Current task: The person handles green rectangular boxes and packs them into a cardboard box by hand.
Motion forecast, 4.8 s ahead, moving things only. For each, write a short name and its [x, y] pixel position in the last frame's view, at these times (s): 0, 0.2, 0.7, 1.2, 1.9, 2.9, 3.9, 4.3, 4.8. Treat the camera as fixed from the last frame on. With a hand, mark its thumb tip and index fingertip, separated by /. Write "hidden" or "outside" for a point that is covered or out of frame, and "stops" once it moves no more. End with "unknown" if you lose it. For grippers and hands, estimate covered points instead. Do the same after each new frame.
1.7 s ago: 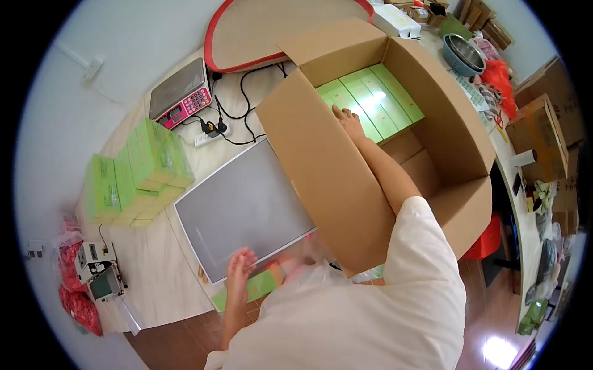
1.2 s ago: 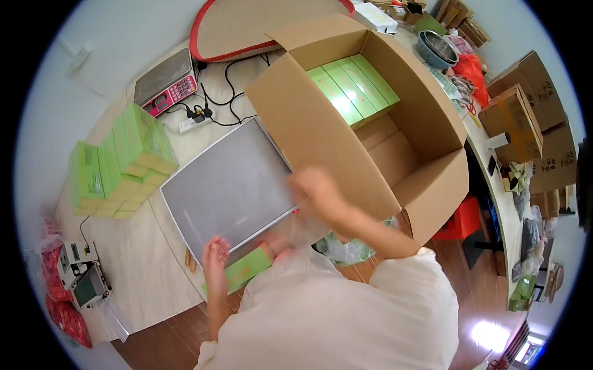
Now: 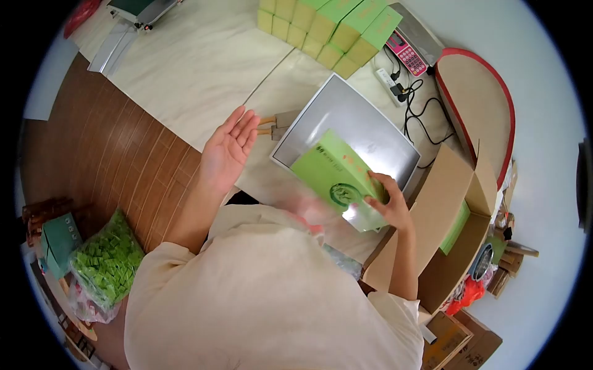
green rectangular box: [339, 180] [354, 173] [355, 165] [375, 122] [359, 152] [336, 199] [327, 145] [337, 139] [337, 173]
left hand: [232, 123]/[243, 108] [239, 123]/[247, 110] [268, 115]/[274, 100] [270, 128]/[272, 100] [253, 155]/[255, 142] [334, 210]/[330, 183] [328, 152]/[317, 133] [334, 163]/[299, 132] [317, 164]/[340, 161]
right hand: [368, 200]/[373, 175] [374, 185]/[381, 163] [344, 180]/[369, 149] [365, 127]/[385, 103] [349, 172]/[366, 141] [383, 200]/[354, 187] [392, 196]/[374, 185] [342, 212]/[397, 185] [409, 198]/[393, 166]

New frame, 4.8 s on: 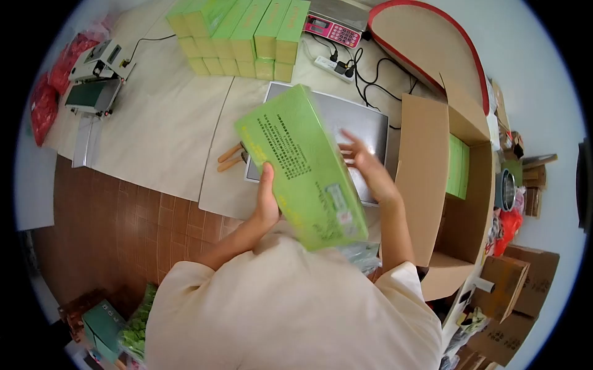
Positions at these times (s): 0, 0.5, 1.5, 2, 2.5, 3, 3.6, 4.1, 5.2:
green rectangular box: [301, 166] [345, 192] [301, 161] [292, 149] [322, 165] [310, 117] [317, 130] [318, 196] [415, 208]
left hand: [264, 164]/[291, 154] [302, 158]/[299, 137] [265, 155]/[255, 140] [284, 156]/[262, 139] [233, 138]/[217, 129] [231, 163]/[229, 155] [219, 167]/[220, 159] [234, 145]/[237, 138] [400, 200]/[391, 173]
right hand: [360, 154]/[342, 134] [331, 213]/[352, 181] [345, 162]/[316, 156] [302, 197]/[336, 145] [327, 197]/[323, 160] [318, 146]/[313, 113] [320, 160]/[320, 126] [332, 209]/[337, 182] [427, 223]/[414, 211]

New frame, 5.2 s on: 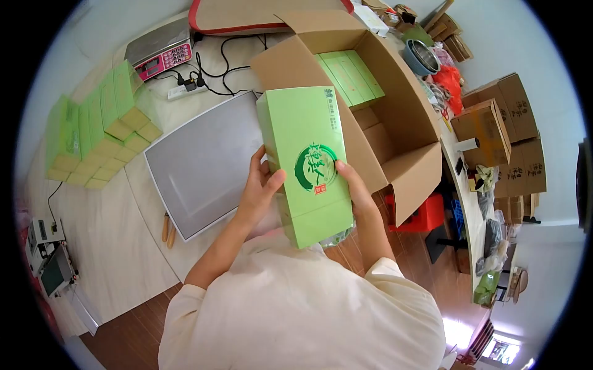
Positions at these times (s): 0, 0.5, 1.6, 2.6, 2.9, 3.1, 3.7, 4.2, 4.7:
green rectangular box: [308, 162] [395, 98] [397, 119] [383, 126] stops
green rectangular box: [117, 100] [117, 100] [117, 100] [117, 100] [117, 100] [117, 100] [92, 138] [207, 181] [222, 182]
green rectangular box: [134, 95] [134, 95] [134, 95] [134, 95] [134, 95] [134, 95] [106, 102] [202, 144] [211, 148]
left hand: [283, 170]/[268, 146] [267, 151]/[273, 143] [261, 144]/[261, 144] [97, 205]/[100, 199] [42, 200]/[42, 194] [36, 164]/[40, 159] [62, 168]/[61, 171] [233, 191]/[187, 194] [207, 203]/[189, 213]
right hand: [337, 160]/[322, 157] [411, 104]/[425, 90] [397, 124]/[406, 109] [244, 77]/[237, 67] [106, 133]/[107, 118] [64, 129]/[73, 121] [76, 125]/[89, 116] [198, 141]/[185, 135] [220, 107]/[207, 105]

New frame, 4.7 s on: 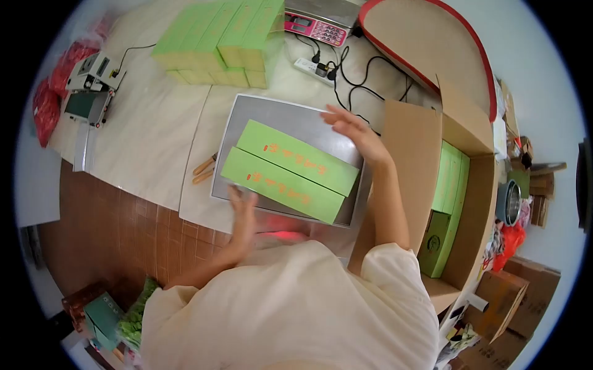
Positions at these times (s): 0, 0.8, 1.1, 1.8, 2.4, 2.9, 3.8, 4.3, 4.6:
green rectangular box: [282, 187] [283, 187] [285, 187] [295, 185] [232, 172] [286, 177] [278, 182] [275, 183] [280, 185]
green rectangular box: [298, 157] [294, 157] [294, 157] [300, 150] [231, 140] [295, 142] [285, 151] [279, 149] [288, 150]
left hand: [255, 194]/[233, 183] [246, 141]/[249, 135] [244, 140]/[248, 137] [243, 140]/[253, 148] [181, 141]/[197, 147] [239, 131]/[239, 123] [215, 144]/[223, 137] [247, 204]/[246, 191] [258, 179]/[256, 167]
right hand: [335, 131]/[326, 116] [350, 172]/[357, 159] [347, 172]/[353, 160] [357, 150]/[362, 138] [284, 137]/[283, 127] [355, 162]/[349, 152] [344, 160]/[358, 148] [273, 123]/[279, 120] [262, 151]/[279, 132]

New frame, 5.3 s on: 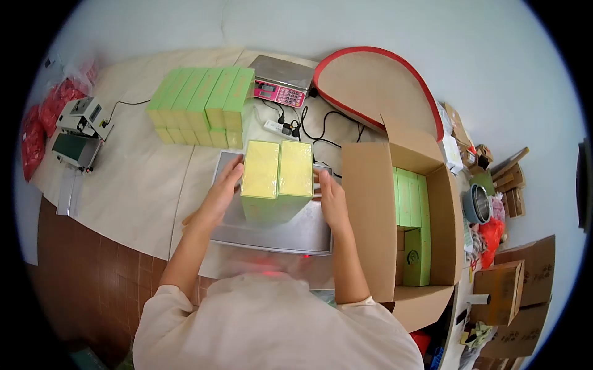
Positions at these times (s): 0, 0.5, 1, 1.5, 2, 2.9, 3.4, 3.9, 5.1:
green rectangular box: [260, 183] [260, 182] [261, 183] [259, 180] [255, 184] [261, 208] [275, 218] [260, 215] [269, 214]
green rectangular box: [295, 182] [292, 186] [288, 187] [287, 185] [292, 187] [267, 185] [280, 192] [260, 188] [279, 190]
left hand: [243, 163]/[247, 158] [255, 144]/[260, 144] [255, 142]/[258, 140] [244, 146]/[253, 147] [251, 189]/[251, 196] [221, 207]/[194, 198] [231, 183]/[233, 189] [213, 182]/[218, 191] [231, 173]/[242, 178]
right hand: [318, 174]/[313, 171] [307, 149]/[300, 151] [306, 151]/[301, 148] [315, 155]/[304, 158] [298, 186]/[293, 186] [315, 147]/[306, 147] [334, 188]/[323, 185] [309, 183]/[303, 182] [326, 200]/[325, 197]

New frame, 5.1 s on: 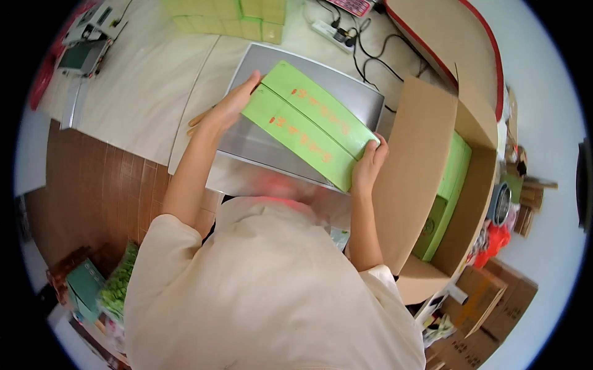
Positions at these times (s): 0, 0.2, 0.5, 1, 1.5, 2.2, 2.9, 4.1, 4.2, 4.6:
green rectangular box: [298, 136] [298, 140] [297, 140] [300, 96] [294, 90] [290, 87] [288, 84] [244, 176] [232, 181] [222, 181]
green rectangular box: [319, 108] [318, 111] [316, 109] [352, 87] [348, 95] [346, 93] [346, 91] [298, 188] [303, 192] [298, 217]
left hand: [258, 73]/[272, 81] [227, 83]/[236, 77] [275, 140]/[256, 127] [309, 117]/[283, 85] [273, 128]/[276, 91] [240, 123]/[250, 97] [242, 106]/[247, 86] [257, 153]/[279, 157] [243, 159]/[270, 160] [191, 140]/[228, 146]
right hand: [375, 140]/[373, 134] [384, 123]/[386, 116] [310, 82]/[310, 79] [363, 118]/[376, 73] [359, 143]/[371, 108] [389, 147]/[376, 124] [385, 129]/[368, 115] [332, 160]/[306, 156] [341, 175]/[324, 164] [294, 209]/[309, 183]

